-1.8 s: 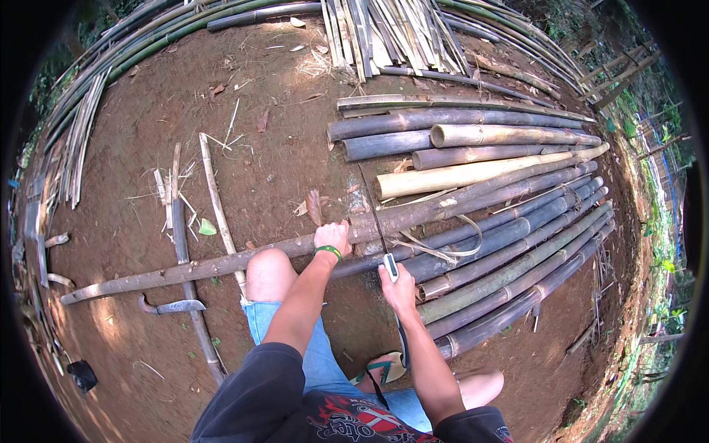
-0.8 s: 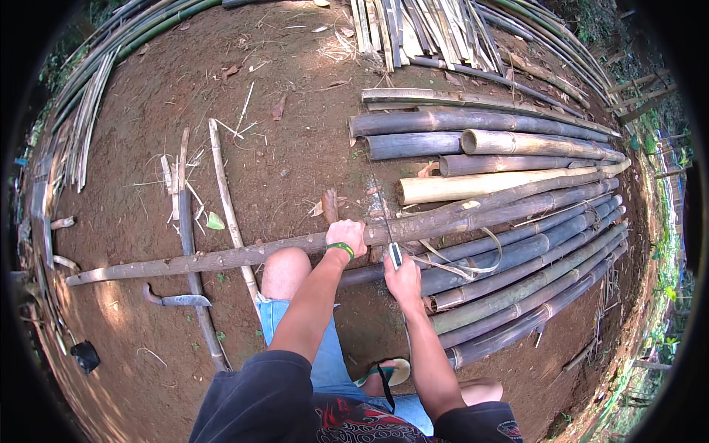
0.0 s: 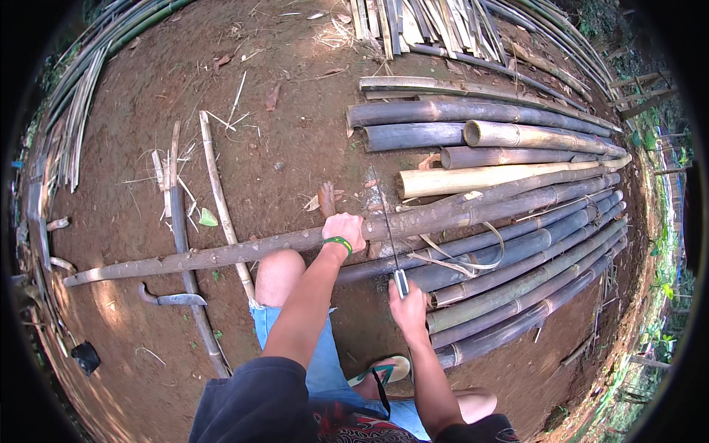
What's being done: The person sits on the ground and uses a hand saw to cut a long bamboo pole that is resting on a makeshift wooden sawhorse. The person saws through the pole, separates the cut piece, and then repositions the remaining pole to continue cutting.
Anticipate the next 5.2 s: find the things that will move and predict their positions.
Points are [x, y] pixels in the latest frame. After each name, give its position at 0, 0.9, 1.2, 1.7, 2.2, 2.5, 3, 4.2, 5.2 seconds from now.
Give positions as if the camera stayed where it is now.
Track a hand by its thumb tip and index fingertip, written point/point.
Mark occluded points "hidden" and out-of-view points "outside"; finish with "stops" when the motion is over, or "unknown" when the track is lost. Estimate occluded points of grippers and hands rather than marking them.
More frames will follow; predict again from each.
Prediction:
hand saw with black blade and white handle: [397, 264] [393, 237] [402, 295] [394, 264] [408, 275] [418, 277] [412, 270] [399, 277] [388, 234]
right hand: [393, 283]/[401, 290] [390, 254]/[396, 263] [399, 317]/[406, 323] [391, 284]/[397, 289] [403, 305]/[409, 310] [412, 300]/[417, 310] [405, 290]/[409, 298] [395, 300]/[402, 302] [385, 252]/[396, 260]

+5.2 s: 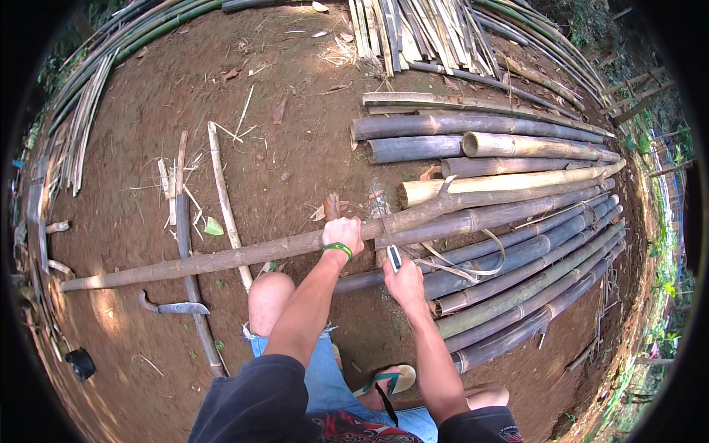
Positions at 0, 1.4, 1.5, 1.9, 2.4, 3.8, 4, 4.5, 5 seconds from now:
hand saw with black blade and white handle: [389, 243] [390, 274] [398, 310] [398, 307] [399, 293] [424, 347] [428, 326] [401, 277] [391, 253]
left hand: [354, 235]/[352, 231] [345, 238]/[342, 233] [347, 238]/[344, 233] [345, 237]/[342, 232] [348, 233]/[345, 228] [350, 237]/[347, 231] [351, 246]/[349, 236] [351, 254]/[348, 244] [359, 243]/[356, 237]
right hand: [387, 259]/[397, 267] [388, 295]/[395, 303] [398, 333]/[405, 338] [397, 331]/[404, 332] [396, 315]/[405, 323] [419, 373]/[424, 377] [425, 356]/[431, 350] [402, 297]/[408, 297] [391, 267]/[398, 270]

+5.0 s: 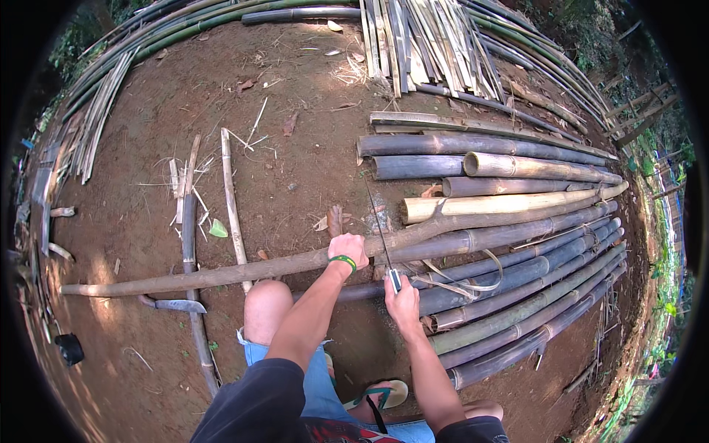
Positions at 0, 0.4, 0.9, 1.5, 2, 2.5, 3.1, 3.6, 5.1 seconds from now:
hand saw with black blade and white handle: [390, 265] [387, 243] [385, 269] [391, 276] [396, 299] [399, 300] [396, 300] [398, 307] [390, 278]
long brown wooden pole: [282, 266] [285, 264] [279, 267] [284, 266] [286, 263] [281, 272] [276, 268] [271, 282] [279, 270]
left hand: [359, 254]/[357, 248] [361, 253]/[360, 247] [353, 254]/[350, 249] [355, 252]/[353, 248] [358, 252]/[355, 247] [359, 265]/[354, 253] [354, 264]/[352, 255] [354, 280]/[347, 270] [352, 264]/[351, 255]
right hand: [389, 278]/[396, 282] [386, 260]/[394, 268] [385, 285]/[392, 294] [389, 291]/[398, 300] [391, 310]/[398, 318] [399, 318]/[408, 327] [392, 318]/[399, 326] [396, 326]/[405, 335] [388, 294]/[397, 303]

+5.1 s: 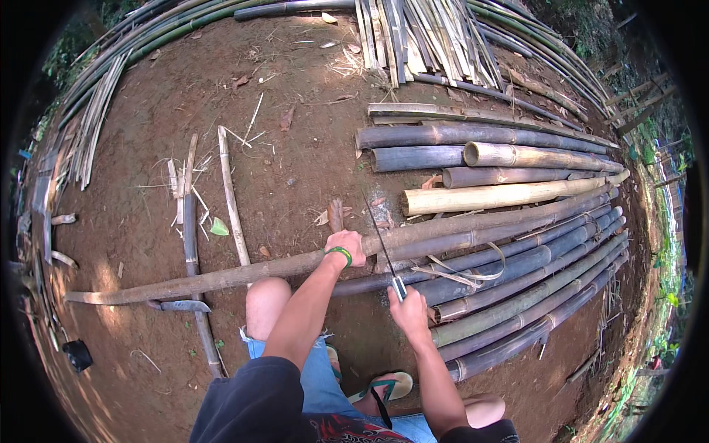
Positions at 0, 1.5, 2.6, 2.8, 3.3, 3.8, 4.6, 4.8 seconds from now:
hand saw with black blade and white handle: [393, 272] [399, 305] [389, 276] [393, 269] [391, 291] [400, 304] [400, 301] [399, 296]
long brown wooden pole: [282, 267] [282, 280] [279, 285] [288, 284] [276, 289] [279, 284] [280, 277] [282, 274]
right hand: [392, 288]/[401, 297] [396, 320]/[406, 329] [385, 291]/[395, 300] [390, 294]/[400, 301] [391, 309]/[399, 315] [397, 323]/[405, 328] [398, 322]/[406, 328] [396, 316]/[404, 324]

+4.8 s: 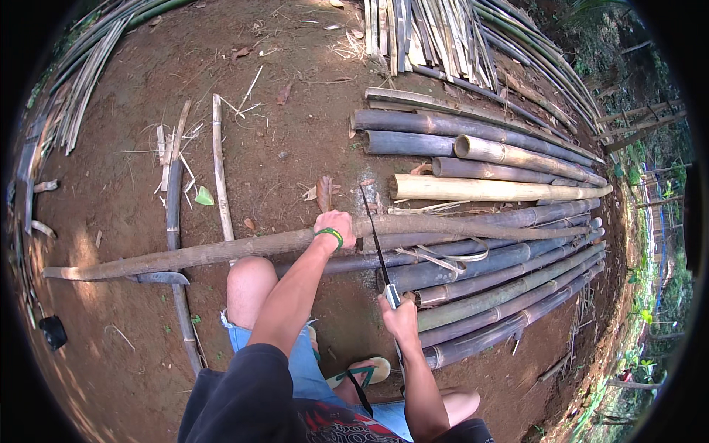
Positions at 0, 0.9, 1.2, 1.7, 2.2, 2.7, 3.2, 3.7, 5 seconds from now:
hand saw with black blade and white handle: [385, 277] [384, 294] [385, 294] [392, 287] [430, 267] [504, 282] [506, 286] [413, 244] [371, 225]
long brown wooden pole: [271, 244] [260, 267] [265, 264] [263, 256] [234, 237] [260, 231] [260, 231] [214, 242] [189, 258]
crooked brown wooden pole section: hidden hidden hidden hidden [504, 235] [507, 241] [533, 252] [524, 251] [524, 251]
left hand: [345, 237]/[343, 229] [347, 268]/[336, 254] [343, 260]/[338, 246] [338, 249]/[336, 236] [327, 233]/[325, 209] [394, 252]/[382, 231] [447, 264]/[438, 236] [292, 240]/[285, 214] [151, 425]/[154, 432]
right hand: [382, 297]/[388, 306] [381, 318]/[389, 323] [381, 318]/[388, 325] [389, 313]/[394, 320] [421, 299]/[426, 303] [476, 300]/[475, 304] [480, 304]/[483, 306] [400, 276]/[415, 266] [367, 250]/[375, 242]

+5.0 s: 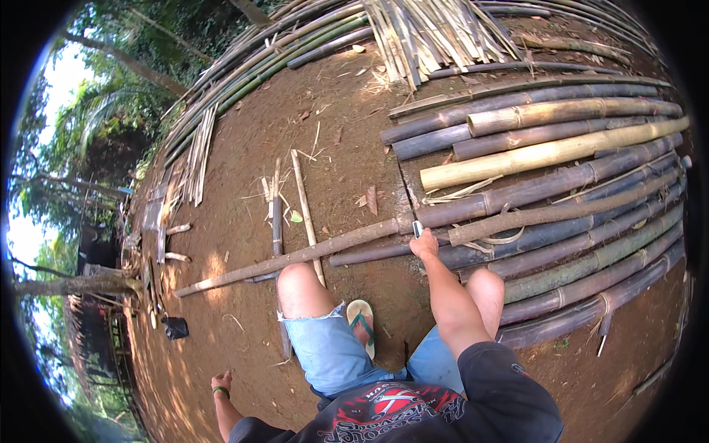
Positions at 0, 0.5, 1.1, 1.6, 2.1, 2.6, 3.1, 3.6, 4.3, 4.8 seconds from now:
hand saw with black blade and white handle: [414, 218] [420, 216] [413, 211] [430, 210] [449, 206] [388, 190] [369, 178] [433, 203] [423, 197] [421, 194]
machete with curved wooden handle: [264, 277] [264, 277] [264, 277] [280, 282] [284, 292] [280, 296] [242, 272] [323, 247] [356, 246] [360, 246]
left hand: [228, 370]/[228, 378] [228, 395]/[229, 401] [240, 284]/[237, 283] [259, 288]/[262, 292] [263, 284]/[266, 288] [258, 290]/[259, 293] [227, 270]/[227, 269] [293, 250]/[296, 251] [327, 254]/[332, 251] [329, 252]/[333, 251]
right hand: [413, 240]/[423, 233] [416, 238]/[428, 233] [408, 236]/[423, 226] [429, 236]/[441, 223] [438, 211]/[449, 200] [384, 209]/[389, 200] [361, 198]/[365, 182] [411, 217]/[420, 204] [406, 212]/[411, 200] [405, 211]/[409, 200]

